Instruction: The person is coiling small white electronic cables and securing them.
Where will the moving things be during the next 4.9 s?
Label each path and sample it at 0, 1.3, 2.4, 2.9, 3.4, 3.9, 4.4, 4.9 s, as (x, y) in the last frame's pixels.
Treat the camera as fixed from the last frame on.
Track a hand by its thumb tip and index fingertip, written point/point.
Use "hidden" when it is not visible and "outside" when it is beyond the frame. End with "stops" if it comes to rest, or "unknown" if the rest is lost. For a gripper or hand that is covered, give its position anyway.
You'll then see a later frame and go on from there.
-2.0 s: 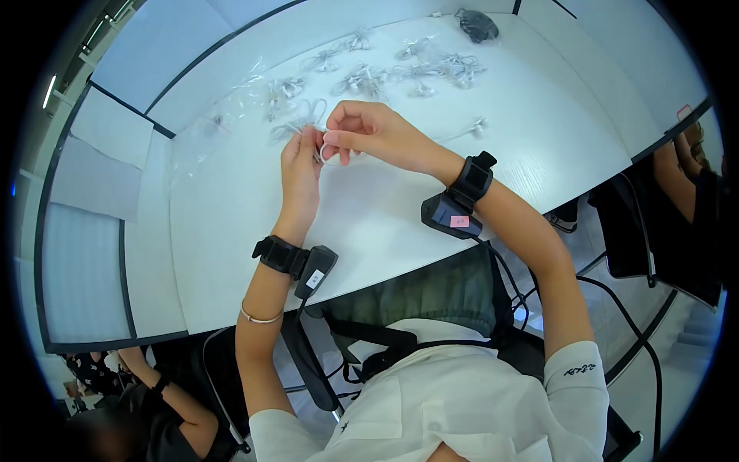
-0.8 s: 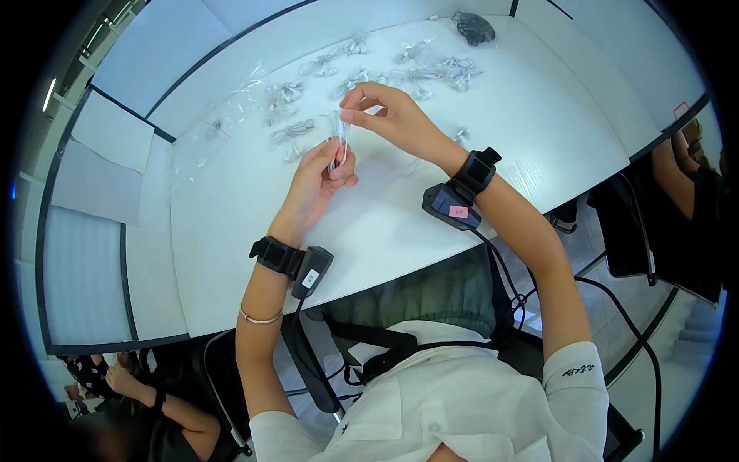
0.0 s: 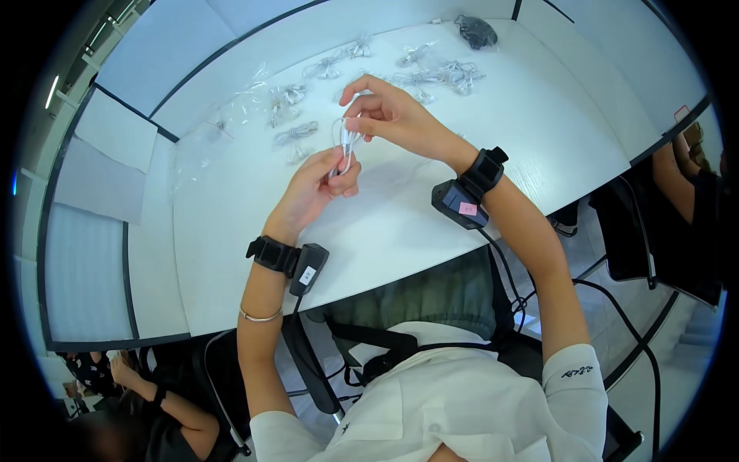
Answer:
white earphone cable: (345, 143) (347, 137) (344, 136) (318, 135) (330, 137) (329, 134) (334, 152) (343, 156)
left hand: (337, 146)/(339, 170) (337, 145)/(336, 171) (345, 146)/(345, 171) (306, 129)/(324, 138) (324, 131)/(342, 149) (332, 133)/(346, 129) (318, 136)/(330, 140) (333, 151)/(344, 154)
right hand: (351, 126)/(346, 110) (336, 146)/(320, 140) (339, 136)/(336, 135) (335, 139)/(326, 140) (333, 158)/(339, 169) (340, 143)/(347, 165) (351, 160)/(363, 159) (357, 159)/(366, 151)

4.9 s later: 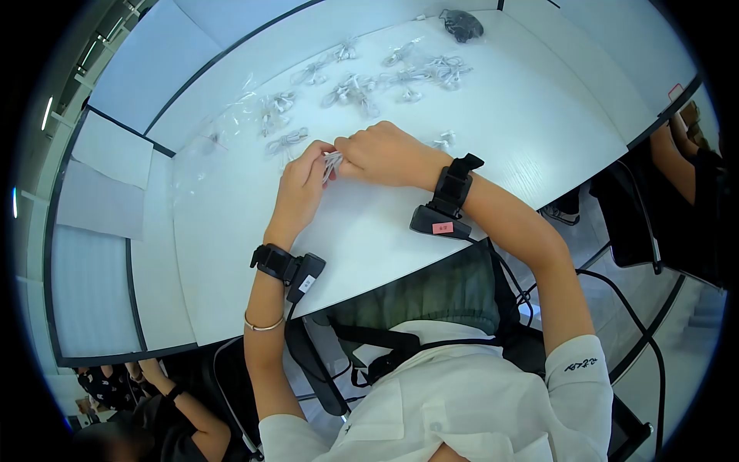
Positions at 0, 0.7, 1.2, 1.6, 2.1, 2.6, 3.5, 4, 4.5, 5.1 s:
white earphone cable: (333, 161) (332, 157) (333, 155) (333, 151) (335, 147) (332, 145) (333, 148) (313, 138) (310, 141) (336, 151)
left hand: (322, 156)/(334, 158) (324, 145)/(331, 167) (320, 141)/(333, 169) (320, 142)/(331, 170) (322, 140)/(333, 166) (314, 135)/(329, 164) (319, 143)/(321, 170) (294, 142)/(303, 167) (294, 142)/(302, 166) (318, 142)/(322, 168)
right hand: (346, 163)/(355, 153) (345, 156)/(360, 148) (341, 159)/(364, 151) (349, 150)/(363, 149) (349, 148)/(364, 146) (346, 147)/(361, 144) (350, 152)/(357, 148) (349, 132)/(353, 119) (336, 137)/(343, 139) (347, 143)/(354, 143)

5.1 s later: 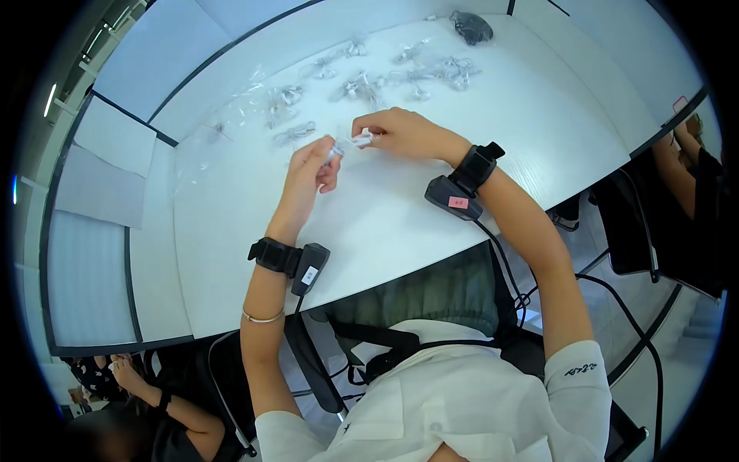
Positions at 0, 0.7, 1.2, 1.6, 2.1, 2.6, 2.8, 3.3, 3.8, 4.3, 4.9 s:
white earphone cable: (344, 146) (332, 145) (340, 144) (356, 162) (348, 166) (334, 150) (327, 144) (323, 136) (335, 146) (336, 142) (328, 133)
left hand: (328, 136)/(330, 162) (319, 136)/(327, 165) (323, 135)/(329, 164) (346, 151)/(346, 177) (345, 160)/(342, 185) (320, 140)/(329, 168) (317, 136)/(327, 159) (312, 130)/(328, 152) (323, 138)/(319, 170) (325, 143)/(321, 168) (321, 136)/(327, 156)
right hand: (356, 139)/(363, 139) (345, 161)/(353, 162) (359, 147)/(360, 150) (360, 143)/(365, 150) (353, 154)/(360, 158) (352, 159)/(357, 156) (352, 155)/(354, 154) (345, 140)/(349, 136) (347, 148)/(351, 143) (348, 144)/(352, 140) (350, 130)/(359, 129)

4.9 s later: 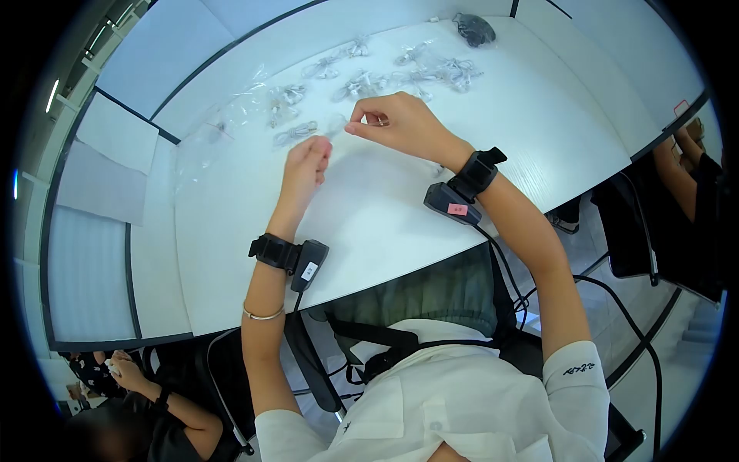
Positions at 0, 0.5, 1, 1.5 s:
white earphone cable: (330, 133) (308, 132) (335, 143) (344, 158)
left hand: (323, 136)/(328, 156) (306, 132)/(311, 153) (329, 140)/(328, 164) (354, 162)/(344, 181)
right hand: (352, 130)/(361, 129) (359, 141)/(370, 142) (374, 109)/(383, 110) (382, 75)/(389, 78)

